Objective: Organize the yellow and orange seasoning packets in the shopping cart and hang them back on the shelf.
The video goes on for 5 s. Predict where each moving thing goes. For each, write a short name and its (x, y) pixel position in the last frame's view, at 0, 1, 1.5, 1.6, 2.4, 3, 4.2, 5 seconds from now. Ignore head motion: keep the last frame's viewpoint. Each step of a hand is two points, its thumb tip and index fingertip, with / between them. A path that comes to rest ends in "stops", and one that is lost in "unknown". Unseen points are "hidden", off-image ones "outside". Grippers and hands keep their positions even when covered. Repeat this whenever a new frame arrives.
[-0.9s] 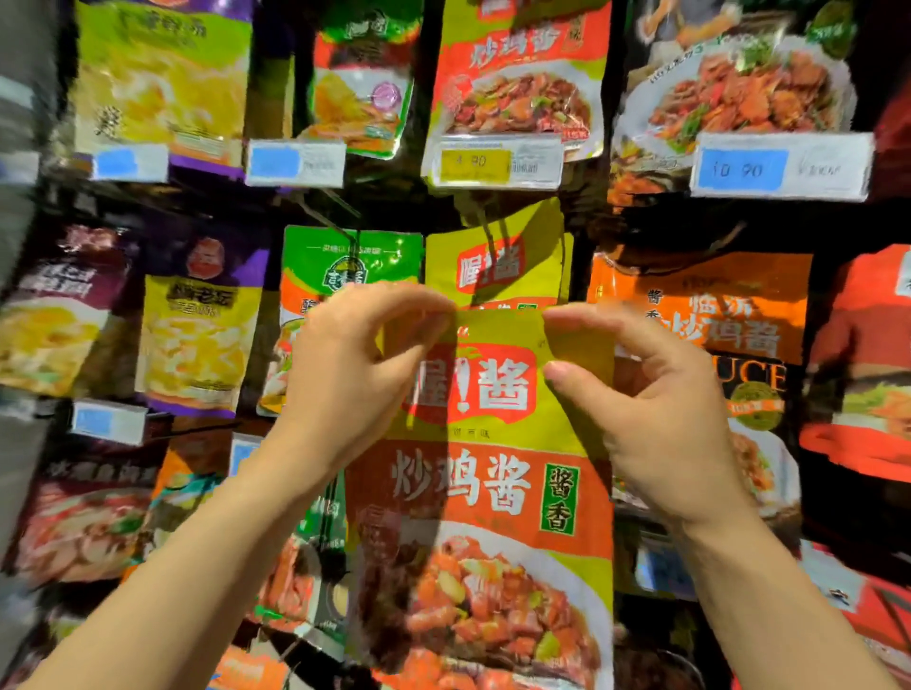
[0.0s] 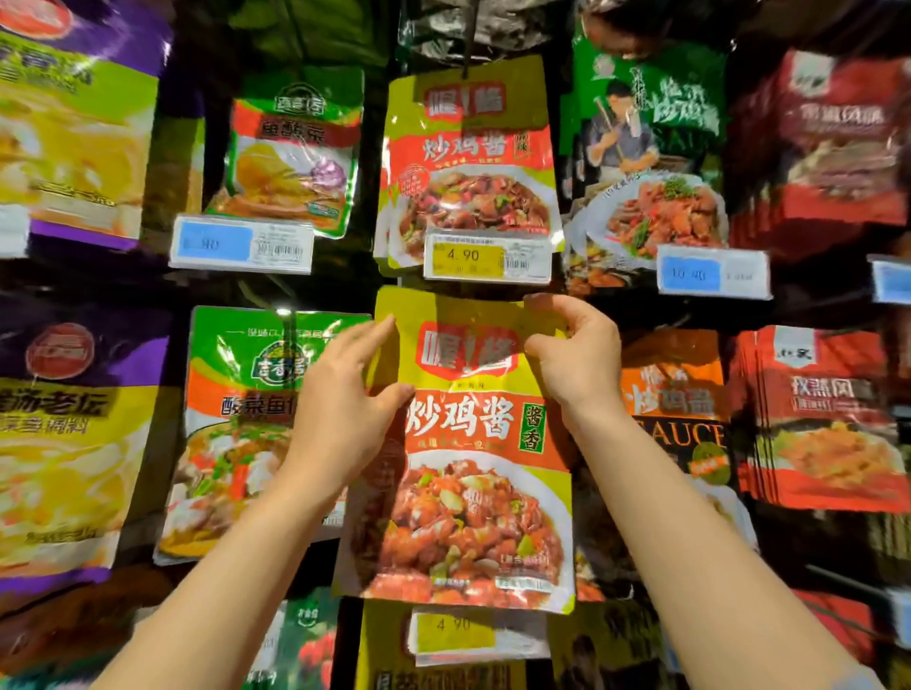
left hand: (411, 385)/(387, 313) (431, 413)/(400, 342) (489, 495)/(462, 414) (488, 496)/(460, 418) (472, 499)/(454, 397) (466, 395)/(423, 310) (616, 464)/(616, 376) (236, 453)/(233, 394)
right hand: (520, 340)/(520, 299) (521, 348)/(534, 310) (475, 445)/(493, 383) (474, 449)/(495, 385) (578, 484)/(638, 387) (454, 402)/(484, 330) (625, 468)/(667, 385) (283, 482)/(316, 364)

